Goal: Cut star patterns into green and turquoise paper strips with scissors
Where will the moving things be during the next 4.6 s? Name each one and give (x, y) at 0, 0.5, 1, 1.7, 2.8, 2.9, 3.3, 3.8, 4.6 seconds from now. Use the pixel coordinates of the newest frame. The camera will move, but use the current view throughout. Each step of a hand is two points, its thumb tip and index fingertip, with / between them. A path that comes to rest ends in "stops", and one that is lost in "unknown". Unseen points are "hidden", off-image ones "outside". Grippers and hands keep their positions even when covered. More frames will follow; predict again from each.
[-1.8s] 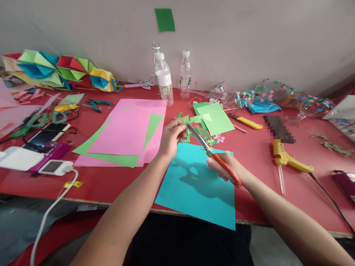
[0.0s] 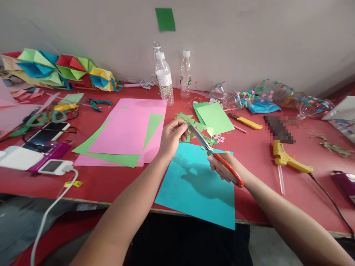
red and yellow scissors: (212, 154) (213, 154) (213, 153) (212, 153) (211, 152) (212, 151) (229, 137) (249, 132) (237, 137)
light green paper strip with star cutouts: (194, 127) (192, 127) (192, 126) (199, 129) (200, 129) (200, 130) (209, 139) (220, 135) (191, 137)
left hand: (187, 125)/(187, 129) (186, 125)/(186, 130) (186, 125)/(185, 130) (188, 126)/(188, 131) (190, 127)/(188, 134) (190, 127)/(188, 132) (205, 137)/(203, 143) (203, 139)/(203, 145) (197, 132)/(195, 130)
right hand: (203, 157)/(215, 170) (203, 159)/(216, 169) (202, 159)/(215, 170) (205, 158)/(212, 171) (202, 156)/(213, 169) (203, 155)/(213, 167) (214, 145)/(224, 160) (232, 134)/(237, 143) (223, 139)/(230, 151)

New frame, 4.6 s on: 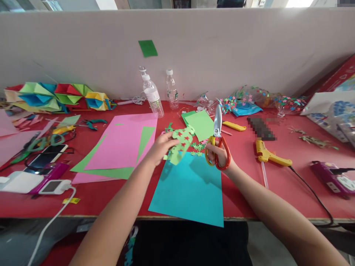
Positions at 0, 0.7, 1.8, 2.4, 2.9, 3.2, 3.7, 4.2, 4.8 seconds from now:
red and yellow scissors: (217, 140) (221, 138) (206, 147) (206, 145) (202, 146) (193, 142) (203, 142) (213, 134) (207, 137)
light green paper strip with star cutouts: (180, 145) (167, 139) stops
left hand: (181, 141)/(181, 138) (183, 166)/(186, 154) (184, 165)/(185, 155) (181, 169)/(183, 155) (181, 170)/(185, 157) (181, 169)/(188, 157) (180, 169)/(187, 156) (182, 170)/(182, 155) (181, 171)/(189, 158)
right hand: (206, 144)/(213, 154) (209, 140)/(215, 150) (201, 152)/(205, 155) (200, 150)/(202, 149) (200, 152)/(199, 148) (191, 149)/(191, 146) (198, 147)/(199, 145) (206, 139)/(210, 140) (206, 141)/(207, 140)

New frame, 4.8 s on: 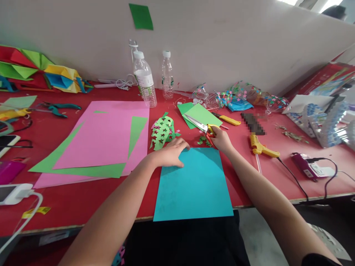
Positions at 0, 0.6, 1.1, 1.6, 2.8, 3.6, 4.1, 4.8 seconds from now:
red and yellow scissors: (207, 130) (205, 130) (220, 123) (219, 123) (204, 142) (199, 146) stops
large turquoise paper sheet: (192, 182) (192, 182) (194, 183) (200, 172) (134, 74) (158, 79) (174, 87) (181, 97)
left hand: (182, 165)/(189, 151) (185, 167)/(187, 149) (186, 165)/(184, 150) (186, 152)/(187, 145) (154, 110)/(153, 109) (168, 117)/(169, 121) (179, 124)/(177, 127) (168, 118)/(167, 114)
right hand: (205, 135)/(206, 133) (203, 136)/(205, 134) (214, 129)/(218, 131) (211, 130)/(218, 132) (196, 150)/(207, 151) (190, 149)/(202, 159) (190, 146)/(198, 158) (188, 153)/(202, 157)

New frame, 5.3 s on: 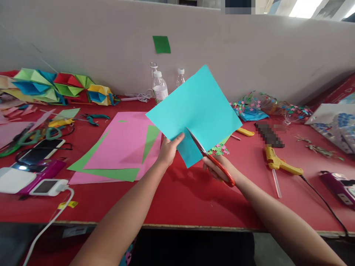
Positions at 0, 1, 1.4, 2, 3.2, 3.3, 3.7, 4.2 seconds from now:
red and yellow scissors: (207, 155) (208, 152) (211, 148) (214, 119) (212, 161) (205, 160) (194, 151) hidden
large turquoise paper sheet: (195, 113) (203, 123) (207, 129) (215, 110) (225, 125) (225, 125) (225, 125) (218, 127)
turquoise paper strip: hidden hidden hidden hidden (199, 139) (192, 140) (181, 136) hidden
left hand: (184, 133)/(182, 126) (195, 141)/(195, 136) (201, 145)/(201, 137) (211, 123)/(210, 120) (208, 141)/(208, 141) (202, 139)/(200, 139) (189, 135)/(188, 135) unknown
right hand: (199, 159)/(206, 170) (201, 152)/(207, 168) (203, 148)/(211, 164) (205, 119)/(216, 133) unknown

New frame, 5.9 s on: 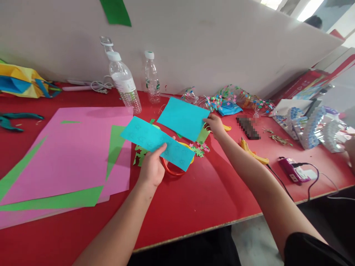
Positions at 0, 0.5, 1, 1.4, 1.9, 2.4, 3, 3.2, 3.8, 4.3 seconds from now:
red and yellow scissors: (171, 157) (174, 157) (173, 156) (170, 154) (170, 154) (171, 156) (170, 155) (165, 150) (162, 149) (159, 148)
large turquoise paper sheet: (184, 118) (188, 117) (188, 117) (188, 117) (188, 117) (188, 117) (169, 119) (169, 121) (184, 107) (179, 116)
turquoise paper strip: (158, 143) (160, 143) (156, 142) (153, 141) (153, 141) (155, 143) (154, 142) (143, 140) (139, 141) (137, 141)
pink pencil: (215, 133) (215, 133) (215, 133) (215, 133) (212, 134) (209, 134) (198, 115) hidden hidden hidden
left hand: (169, 141)/(169, 135) (171, 142)/(171, 136) (166, 141)/(165, 134) (164, 140)/(162, 133) (163, 140)/(161, 132) (164, 141)/(163, 135) (164, 140)/(163, 133) (154, 137)/(153, 128) (148, 136)/(149, 128) (145, 137)/(149, 129)
right hand: (204, 116)/(205, 114) (216, 116)/(217, 113) (228, 129)/(224, 132) (200, 142)/(191, 139) (204, 128)/(206, 125) (209, 126)/(210, 129) (191, 118)/(197, 111) (186, 121)/(195, 115) (205, 107)/(205, 94) (189, 137)/(180, 136)

